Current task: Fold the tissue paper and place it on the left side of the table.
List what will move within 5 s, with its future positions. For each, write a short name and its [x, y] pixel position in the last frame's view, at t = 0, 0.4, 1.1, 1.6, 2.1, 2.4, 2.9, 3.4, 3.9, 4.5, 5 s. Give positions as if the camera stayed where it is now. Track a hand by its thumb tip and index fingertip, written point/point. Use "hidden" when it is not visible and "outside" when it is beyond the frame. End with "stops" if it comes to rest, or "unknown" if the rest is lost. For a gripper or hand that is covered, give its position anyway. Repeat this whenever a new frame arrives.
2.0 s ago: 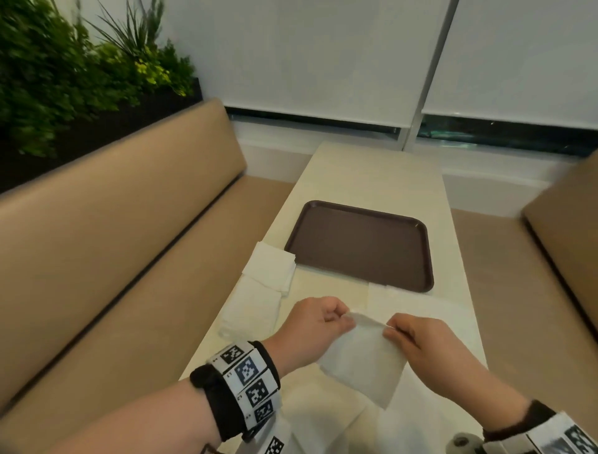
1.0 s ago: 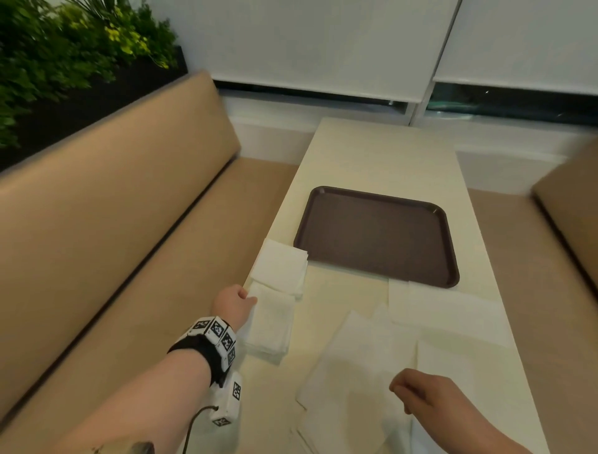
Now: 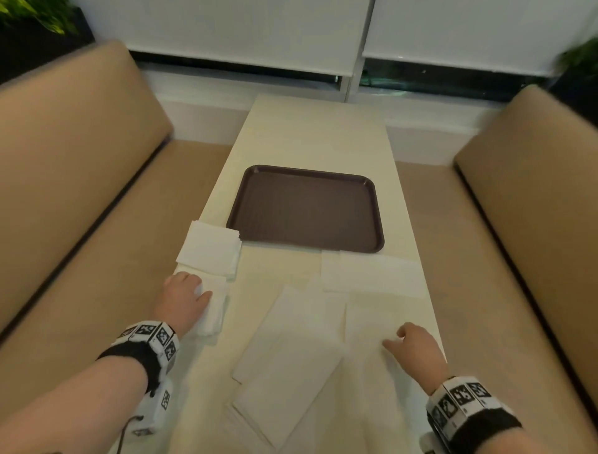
white tissue paper: [372, 360] [367, 362] [392, 308] [381, 306] [376, 329] [369, 350] [342, 369] [271, 360] [185, 300] [200, 303] [189, 302]
left hand: [204, 295]/[195, 292] [204, 298]/[198, 292] [365, 298]/[365, 298] [356, 289]/[368, 287] [349, 275]/[364, 292] [346, 298]/[352, 293] [341, 310]/[336, 315] [265, 305]/[257, 320] [180, 276]/[170, 284] [190, 290]/[189, 294] [199, 302]/[198, 299]
right hand: [385, 341]/[398, 336] [374, 347]/[387, 345] [398, 291]/[392, 275] [392, 292]/[379, 285] [404, 312]/[381, 305] [377, 297]/[367, 296] [335, 314]/[343, 334] [313, 317]/[312, 337] [328, 344]/[319, 357] [323, 345]/[330, 331] [317, 356]/[332, 341]

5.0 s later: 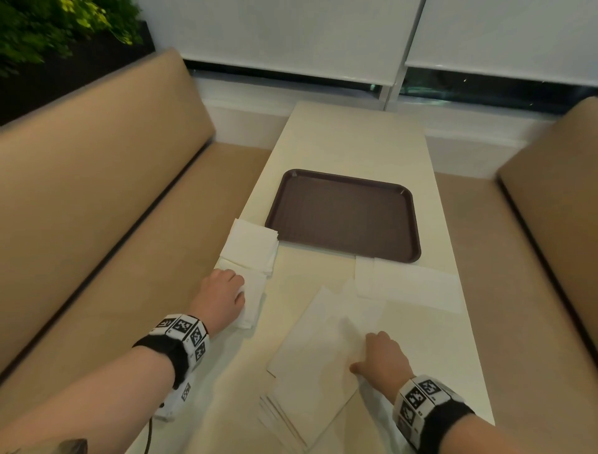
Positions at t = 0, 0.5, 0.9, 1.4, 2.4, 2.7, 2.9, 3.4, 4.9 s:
white tissue paper: [327, 356] [333, 352] [380, 321] [382, 320] [352, 344] [319, 315] [277, 254] [253, 248] [250, 244]
white tissue paper: hidden hidden hidden hidden hidden hidden hidden [319, 349] [321, 374]
left hand: [239, 295]/[238, 292] [314, 312]/[319, 288] [370, 325]/[374, 324] [375, 272]/[408, 308] [344, 307]/[343, 318] [310, 284]/[293, 290] [267, 235]/[254, 240] [241, 235]/[234, 235] [329, 332]/[332, 301]
right hand: [348, 360]/[364, 347] [363, 358]/[369, 366] [429, 290]/[419, 293] [404, 353]/[385, 338] [370, 312]/[371, 326] [353, 298]/[349, 310] [354, 294]/[349, 306] [360, 334]/[356, 342] [356, 360]/[352, 362]

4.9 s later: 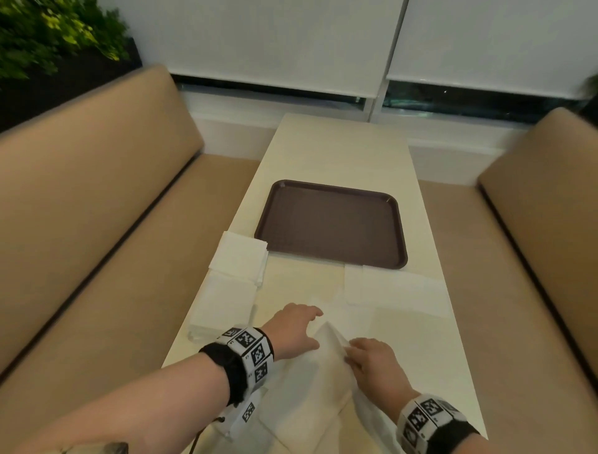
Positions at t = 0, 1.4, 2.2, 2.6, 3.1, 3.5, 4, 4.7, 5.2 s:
white tissue paper: [313, 384] [423, 381] [420, 418] [379, 390] [253, 316] [226, 296] [225, 303] [234, 316] [234, 316]
white tissue paper: hidden hidden hidden hidden hidden [312, 368] [312, 368] [313, 368] [349, 356]
left hand: [319, 341]/[323, 309] [371, 329]/[385, 344] [383, 329]/[387, 347] [351, 308]/[355, 326] [236, 286]/[232, 300] [214, 286]/[211, 290] [207, 289]/[201, 284] [257, 275]/[254, 257] [340, 321]/[338, 344]
right hand: [347, 369]/[343, 370] [416, 351]/[415, 358] [393, 340]/[393, 350] [386, 325]/[397, 351] [372, 344]/[372, 362] [353, 373]/[354, 386] [334, 375]/[357, 353] [350, 356]/[342, 338] [396, 321]/[384, 313]

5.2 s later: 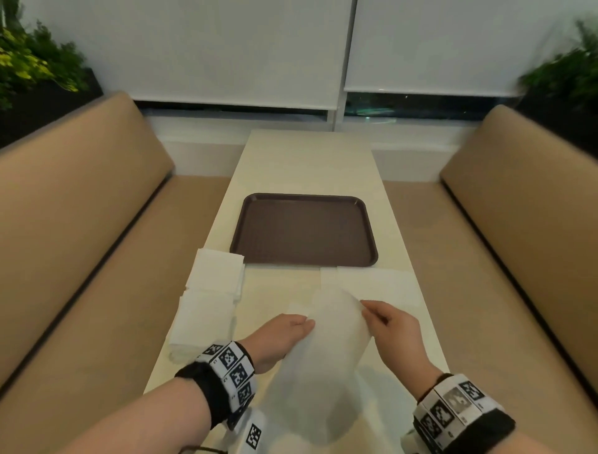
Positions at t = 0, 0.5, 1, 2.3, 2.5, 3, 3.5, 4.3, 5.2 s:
white tissue paper: [322, 351] [341, 363] [357, 370] [355, 297] [356, 305] [356, 296] [349, 324] [344, 348] [254, 299]
left hand: [314, 321]/[314, 343] [327, 326]/[327, 333] [333, 342]/[336, 340] [331, 303]/[342, 301] [333, 294]/[346, 295] [335, 283]/[346, 275] [338, 283]/[349, 285] [345, 296]/[348, 298] [247, 280]/[243, 286]
right hand: [365, 314]/[354, 307] [383, 321]/[381, 322] [388, 329]/[386, 333] [369, 276]/[357, 280] [371, 280]/[358, 279] [371, 282]/[361, 263] [378, 298]/[355, 293] [342, 297]/[355, 321] [310, 301]/[310, 311]

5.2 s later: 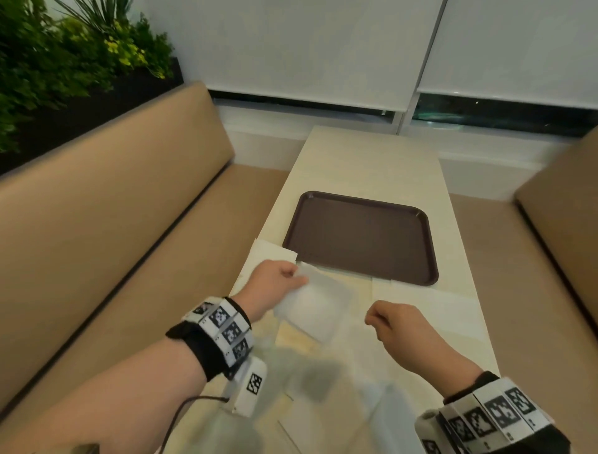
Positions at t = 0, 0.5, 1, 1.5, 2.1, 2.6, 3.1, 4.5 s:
white tissue paper: [315, 302] [272, 263] [272, 265] [273, 268] [273, 268] [273, 268] [273, 268] hidden
white tissue paper: hidden [386, 364] [386, 364] [418, 437] [466, 366] [486, 390] [498, 395] [272, 253]
left hand: [305, 280]/[301, 285] [266, 237]/[251, 242] [258, 247]/[239, 251] [286, 210]/[276, 202] [421, 326]/[428, 320] [402, 322]/[416, 335] [418, 311]/[426, 332] [254, 234]/[252, 237]
right hand: [369, 314]/[368, 325] [412, 387]/[413, 394] [402, 420]/[421, 399] [426, 406]/[425, 398] [449, 325]/[442, 307] [458, 357]/[447, 360] [485, 330]/[448, 314] [417, 387]/[421, 402]

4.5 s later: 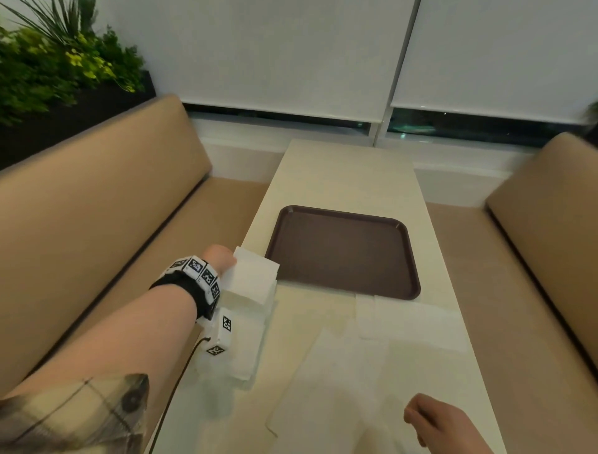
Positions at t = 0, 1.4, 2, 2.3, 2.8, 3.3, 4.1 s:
white tissue paper: [250, 275] [250, 292] stops
white tissue paper: [327, 403] [333, 434] [368, 402] [375, 391] [377, 366] [377, 377] [376, 387]
left hand: [231, 255]/[229, 257] [338, 393]/[331, 358] [365, 386]/[355, 383] [361, 365]/[364, 364] [368, 381]/[369, 366] [350, 360]/[350, 351] [359, 355]/[365, 364]
right hand: [406, 414]/[411, 431] [360, 405]/[366, 408] [401, 357]/[409, 376] [387, 365]/[378, 361] [395, 366]/[381, 349] [393, 380]/[379, 367] [386, 364]/[371, 370]

